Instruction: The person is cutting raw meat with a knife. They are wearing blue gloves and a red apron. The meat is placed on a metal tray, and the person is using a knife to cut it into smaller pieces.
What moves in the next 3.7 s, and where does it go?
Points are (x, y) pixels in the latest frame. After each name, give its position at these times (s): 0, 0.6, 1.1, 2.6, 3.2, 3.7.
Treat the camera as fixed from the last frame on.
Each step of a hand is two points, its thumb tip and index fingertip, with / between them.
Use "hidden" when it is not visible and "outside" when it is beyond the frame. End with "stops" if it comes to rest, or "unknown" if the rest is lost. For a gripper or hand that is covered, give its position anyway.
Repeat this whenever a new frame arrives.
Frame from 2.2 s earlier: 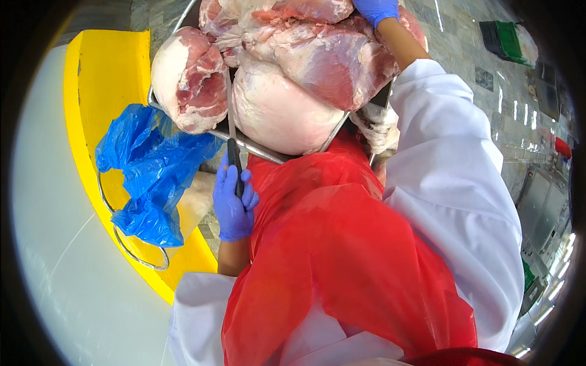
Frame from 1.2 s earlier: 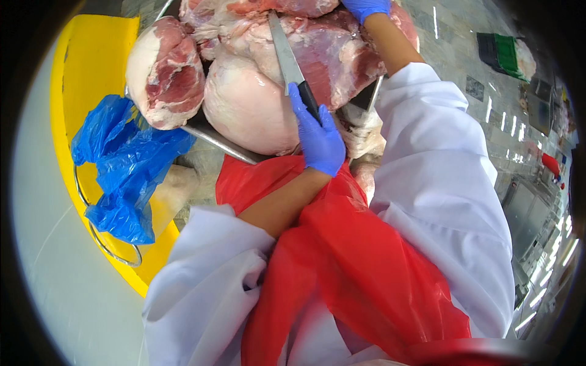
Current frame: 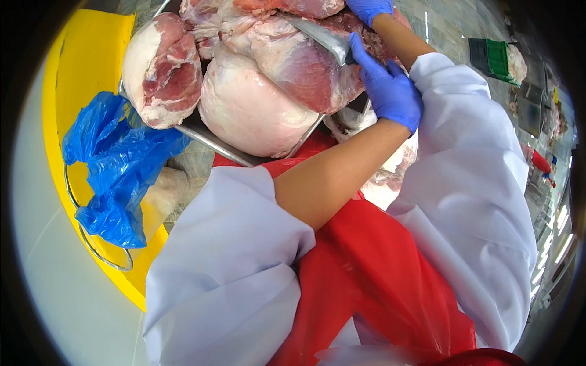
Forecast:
black-handled butcher knife: (337, 47) (312, 68) (163, 105) (184, 68) (200, 65) (191, 74)
large boneless pork leg: (307, 55) (324, 44) (308, 48) (276, 36) (291, 49) (291, 48)
left hand: (389, 62)/(351, 34) (356, 98)/(349, 85) (199, 123)/(181, 106) (210, 109)/(213, 99) (224, 105)/(228, 94) (214, 122)/(214, 111)
right hand: outside outside outside (289, 13)/(286, 7) (269, 16)/(269, 15) (302, 32)/(303, 28)

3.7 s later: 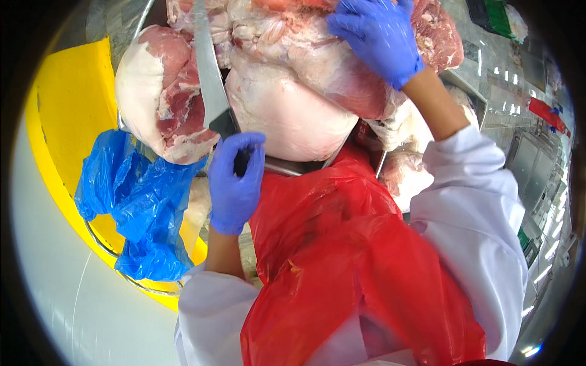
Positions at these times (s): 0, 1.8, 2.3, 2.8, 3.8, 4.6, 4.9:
black-handled butcher knife: (214, 99) (243, 58) (229, 90) (238, 96) (244, 83) (257, 97) (238, 125)
large boneless pork leg: (334, 53) (371, 45) (361, 47) (359, 49) (357, 48) (341, 44) (348, 46)
left hand: (260, 151)/(257, 138) (245, 116)/(209, 85) (237, 131)/(210, 112) (239, 143)/(208, 120) (252, 111)/(230, 114) (269, 130)/(251, 129) (254, 160)/(240, 156)
right hand: (344, 32)/(345, 27) (431, 26)/(444, 17) (432, 27)/(449, 14) (425, 22)/(440, 9) (422, 13)/(436, 4) (418, 12)/(431, 3) (409, 13)/(420, 2)

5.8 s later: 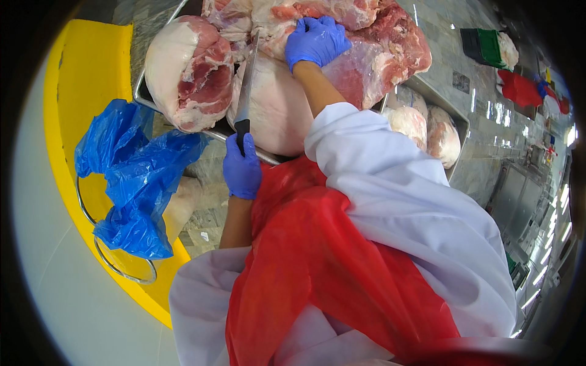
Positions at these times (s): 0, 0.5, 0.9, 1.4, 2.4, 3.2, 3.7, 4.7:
black-handled butcher knife: (244, 105) (237, 116) (235, 104) (238, 82) (281, 86) (329, 83) (241, 107) (225, 21)
large boneless pork leg: (357, 50) (352, 55) (337, 47) (343, 52) (338, 51) (341, 47) (329, 47) (337, 45)
left hand: (248, 135)/(238, 134) (241, 145)/(231, 142) (234, 151)/(216, 139) (228, 123)/(205, 105) (293, 110)/(279, 115) (360, 97)/(341, 104) (256, 143)/(241, 137) (214, 28)/(177, 39)
right hand: (299, 23)/(304, 22) (286, 28)/(292, 27) (351, 38)/(353, 35) (406, 35)/(413, 33) (396, 23)/(411, 15) (398, 19)/(409, 16) (394, 20)/(401, 20) (391, 22)/(409, 17)

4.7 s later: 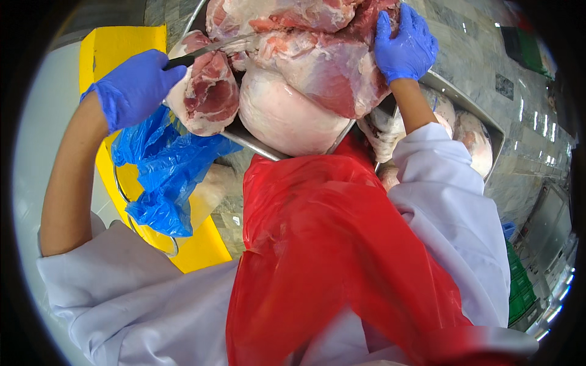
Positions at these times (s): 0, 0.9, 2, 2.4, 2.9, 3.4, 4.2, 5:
black-handled butcher knife: (197, 54) (191, 77) (256, 91) (271, 87) (222, 65) (275, 87) (234, 143) (243, 124)
large boneless pork leg: (325, 50) (323, 54) (332, 53) (336, 47) (331, 49) (334, 46) (342, 22) (342, 44)
clear plastic meat wrapper: hidden hidden hidden (252, 28) (252, 28) (252, 28) (260, 7) (273, 10)
left hand: (183, 66)/(164, 74) (176, 99)/(168, 98) (260, 108)/(247, 109) (277, 107)/(265, 111) (222, 85)/(211, 89) (281, 103)/(269, 109) (240, 166)/(239, 164) (233, 153)/(230, 153)
right hand: (382, 16)/(406, 7) (383, 14)/(407, 6) (391, 19)/(417, 9) (394, 20)/(418, 9) (392, 19)/(416, 9) (393, 22)/(418, 9) (261, 33)/(271, 12) (276, 0)/(291, 6)

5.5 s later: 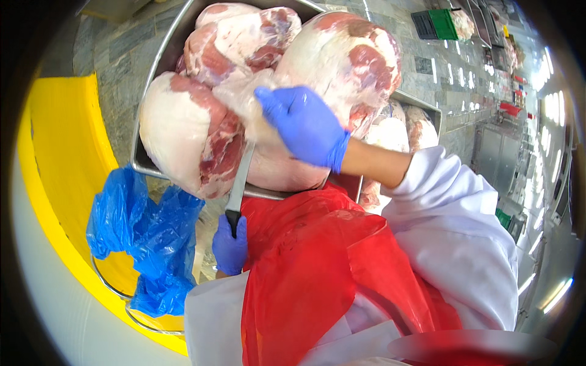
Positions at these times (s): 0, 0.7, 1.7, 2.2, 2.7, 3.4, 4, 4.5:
black-handled butcher knife: (236, 194) (235, 166) (263, 86) (254, 125) (278, 136) (259, 173) (233, 175) (224, 166)
large boneless pork leg: (343, 69) (327, 94) (334, 99) (338, 98) (344, 92) (335, 93) (357, 117) (352, 119)
clear plastic meat wrapper: (249, 99) (269, 46) (282, 53) stops
left hand: (244, 217)/(232, 220) (234, 203)/(218, 196) (259, 107)/(232, 102) (257, 145)/(235, 146) (284, 151)/(268, 159) (274, 201)/(259, 200) (238, 209)/(227, 205) (231, 214)/(214, 201)
right hand: (253, 93)/(278, 120) (284, 11)/(278, 24) (386, 84)/(397, 65) (385, 88)/(400, 62) (386, 85)/(402, 60) (385, 85)/(406, 67) (285, 105)/(310, 84) (284, 153)/(289, 143)

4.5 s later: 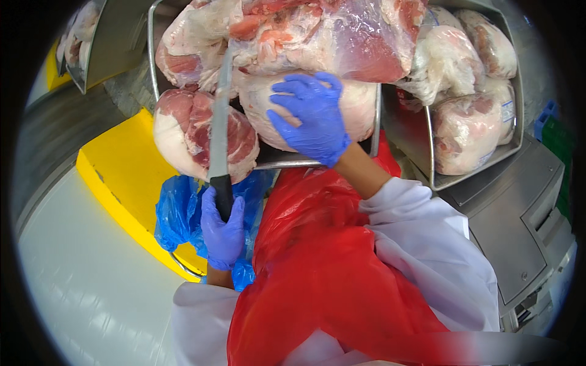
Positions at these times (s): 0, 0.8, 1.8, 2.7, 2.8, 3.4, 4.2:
black-handled butcher knife: (219, 151) (210, 151) (202, 145) (205, 73) (206, 73) (169, 126) (174, 134)
large boneless pork leg: (334, 32) (334, 32) (334, 32) (292, 13) (293, 14) (294, 24) (294, 24)
clear plastic meat wrapper: (218, 18) (218, 18) (221, 20) (410, 11) outside (338, 17) (393, 11)
left hand: (238, 197)/(222, 188) (230, 200)/(214, 181) (228, 183)/(222, 171) (221, 138)/(215, 119) (222, 137)/(216, 118) (208, 176)/(203, 160) (211, 185)/(204, 167)
right hand: (274, 113)/(273, 100) (310, 75)/(321, 67) (235, 34)/(242, 29) outside outside outside unknown

